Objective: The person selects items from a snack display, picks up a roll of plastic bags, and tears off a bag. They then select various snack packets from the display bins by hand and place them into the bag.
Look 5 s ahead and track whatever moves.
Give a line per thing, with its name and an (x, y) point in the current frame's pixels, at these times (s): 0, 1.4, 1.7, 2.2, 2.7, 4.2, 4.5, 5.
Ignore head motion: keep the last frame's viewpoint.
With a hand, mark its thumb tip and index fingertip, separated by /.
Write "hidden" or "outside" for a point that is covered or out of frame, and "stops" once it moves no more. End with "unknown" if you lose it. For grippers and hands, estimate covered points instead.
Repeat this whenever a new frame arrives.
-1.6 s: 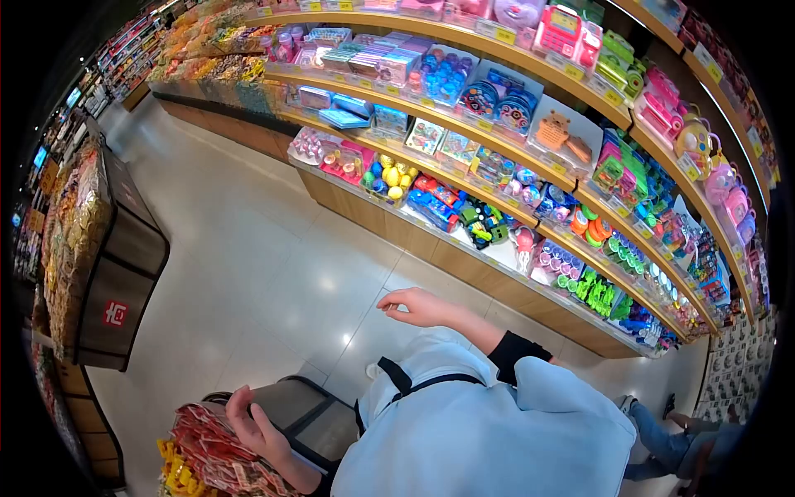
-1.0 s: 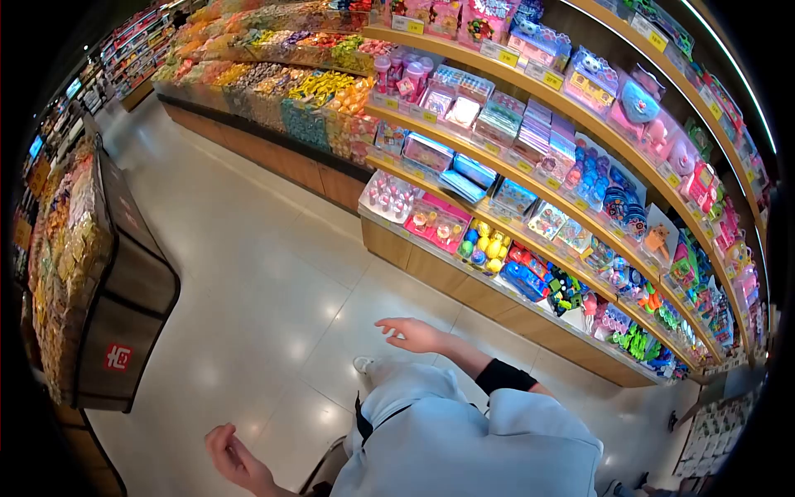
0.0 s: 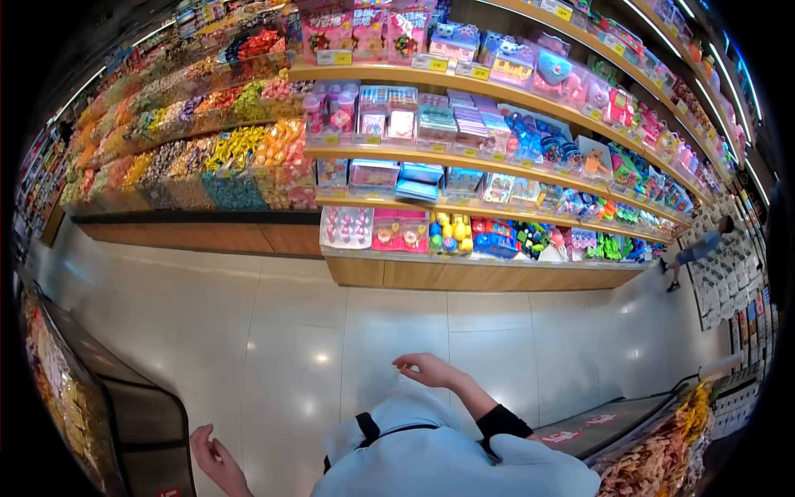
left hand: (214, 439)/(211, 425) (347, 109)/(339, 92) (352, 100)/(339, 90) (349, 101)/(338, 88) (387, 144)/(388, 136) (558, 153)/(561, 136) (555, 153)/(559, 136) (585, 191)/(589, 181)
right hand: (402, 368)/(395, 362) (496, 257)/(495, 253) (492, 240)/(490, 237) (485, 241)/(483, 237) (523, 270)/(516, 260) (617, 276)/(613, 273) (611, 264)/(607, 262) (635, 270)/(631, 268)

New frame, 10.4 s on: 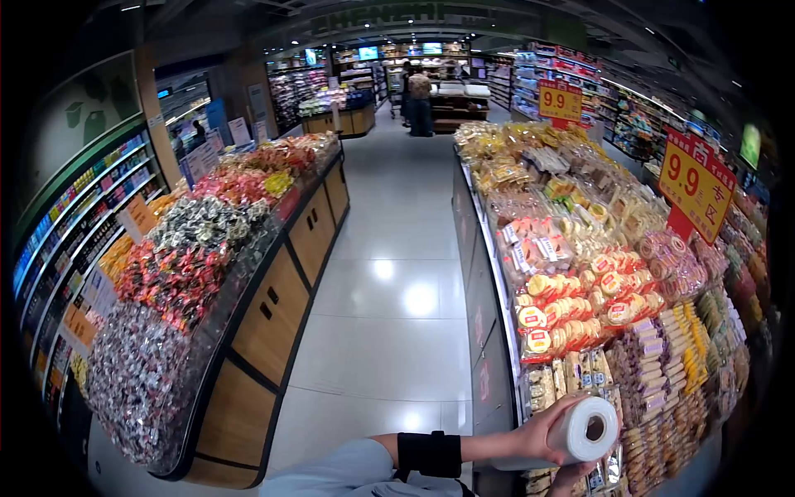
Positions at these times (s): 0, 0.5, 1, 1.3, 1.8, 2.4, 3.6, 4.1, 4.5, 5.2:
white roll of plastic bags: (565, 435) (559, 435) (555, 425) (537, 420) (554, 428) (567, 477) hidden hidden hidden hidden
clear plastic bag: hidden hidden (545, 351) (509, 326) (470, 348) outside hidden hidden hidden hidden
left hand: (559, 461)/(584, 392) (578, 401)/(592, 402) (532, 290)/(534, 307) (475, 249)/(479, 264) (421, 268)/(423, 273) outside unknown
right hand: (592, 453)/(619, 411) (566, 437)/(584, 434) (577, 408)/(591, 410) (552, 402)/(587, 385) (562, 424)/(609, 397) outside unknown

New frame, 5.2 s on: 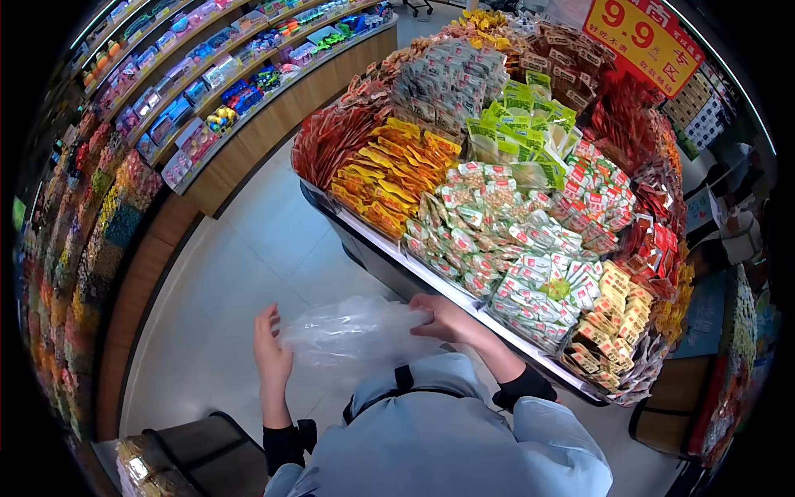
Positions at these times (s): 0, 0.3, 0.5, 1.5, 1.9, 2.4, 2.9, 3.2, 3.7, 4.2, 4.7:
clear plastic bag: (354, 333) (353, 285) (360, 242) (282, 178) (260, 145) (248, 119) (286, 93) (301, 92) (315, 84) (314, 93) (303, 112)
red and white snack packet: hidden hidden hidden hidden hidden hidden hidden (319, 115) (321, 112) (287, 129) (389, 174)
left hand: (288, 324)/(278, 319) (311, 271)/(316, 255) (303, 235)/(298, 219) (247, 120)/(254, 130) (232, 100)/(244, 105) (224, 86)/(235, 88) (267, 54)/(278, 58) (290, 48)/(298, 54) (314, 37)/(321, 45) (323, 44)/(324, 52) (302, 58)/(304, 67)
right hand: (412, 329)/(411, 306) (380, 260)/(376, 242) (402, 198)/(400, 191) (308, 152)/(318, 147) (323, 112)/(334, 108) (329, 116)/(335, 116) (324, 126)/(338, 124) (317, 114)/(324, 114) (319, 113)/(319, 116) (297, 127)/(303, 127) (389, 161)/(401, 148)

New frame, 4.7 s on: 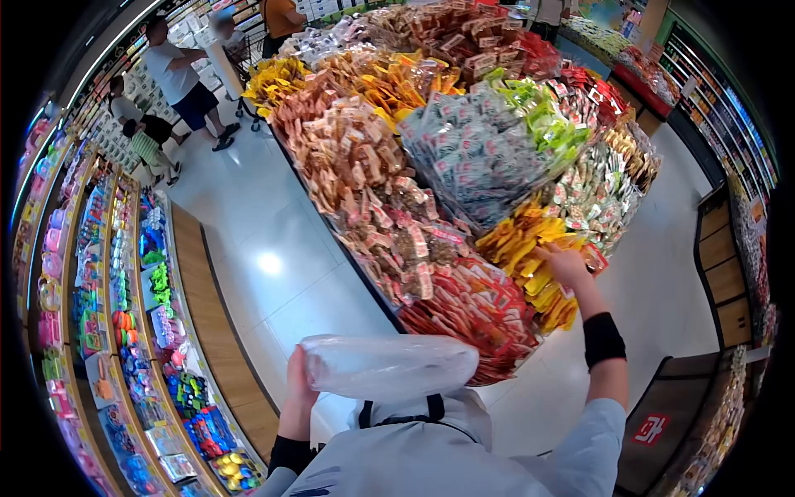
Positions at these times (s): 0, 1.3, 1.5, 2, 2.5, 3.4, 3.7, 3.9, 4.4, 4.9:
clear plastic bag: (389, 365) (487, 461) (498, 438) (561, 285) (555, 278) stops
red and white snack packet: (593, 260) (573, 250) (605, 264) (625, 242) (576, 240) (584, 233) (571, 215) (573, 203) (582, 244) (560, 279)
yellow snack packet: hidden (557, 245) (582, 255) (613, 234) (568, 273) (569, 253) (549, 242) (544, 237) (539, 242) hidden
yellow snack packet: hidden hidden hidden hidden hidden (566, 292) (578, 296) (555, 289) (529, 258) (529, 256)
left hand: (292, 343)/(314, 345) outside/(441, 496) outside/(451, 481) (550, 310)/(540, 294) (559, 288)/(528, 279) (562, 301)/(562, 291) (566, 309)/(570, 292) (552, 298)/(549, 286) (533, 262)/(520, 260) (513, 254)/(508, 249)
right hand: (555, 261)/(537, 244) (563, 245)/(563, 233) (594, 249)/(587, 247) (621, 238)/(613, 226) (577, 272)/(565, 262) (571, 236)/(572, 238) (559, 235)/(550, 231) (556, 226)/(548, 223) (575, 212)/(574, 220) (561, 255)/(553, 244)

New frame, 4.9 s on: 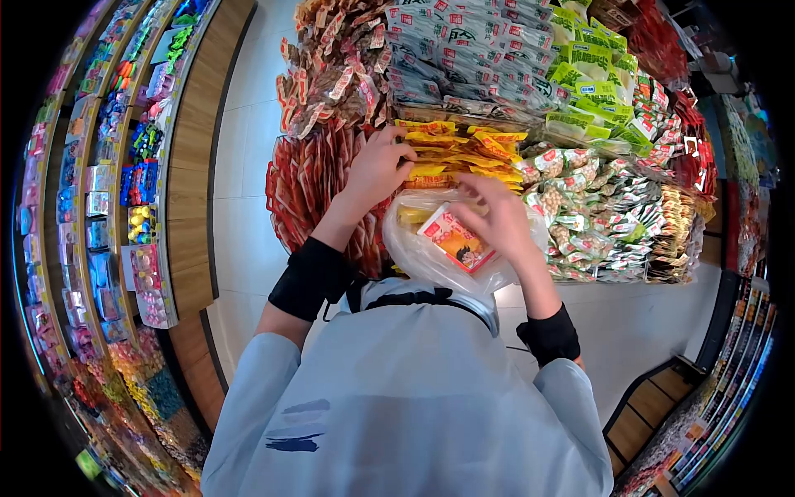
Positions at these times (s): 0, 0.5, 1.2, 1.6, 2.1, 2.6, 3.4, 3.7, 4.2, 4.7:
clear plastic bag: (457, 241) (457, 241) (457, 241) (457, 241) (457, 241) (460, 237) (443, 226) (463, 250) (548, 324) (622, 309)
yellow snack packet: (497, 144) (504, 138) (566, 187) (570, 193) (577, 221) (515, 248) (538, 309) stops
bunch of yellow snack packets: hidden (427, 153) (435, 161) (446, 202) (467, 208) (450, 225) hidden hidden hidden hidden
left hand: (409, 158)/(409, 148) (413, 150)/(409, 129) (411, 159)/(413, 150) (421, 196)/(430, 182) (450, 193)/(455, 178) (403, 211)/(401, 181) (400, 204)/(398, 207) (385, 203)/(390, 206) (512, 287)/(519, 323) (638, 278)/(629, 306)
right hand: (454, 207)/(460, 186) (531, 125)/(529, 137) (580, 190)/(580, 179) (583, 194)/(584, 183) (583, 213)/(583, 199) (486, 247)/(488, 241) (520, 272)/(522, 252) (567, 326)/(565, 315) (633, 383)/(629, 379) (680, 344)/(679, 338)

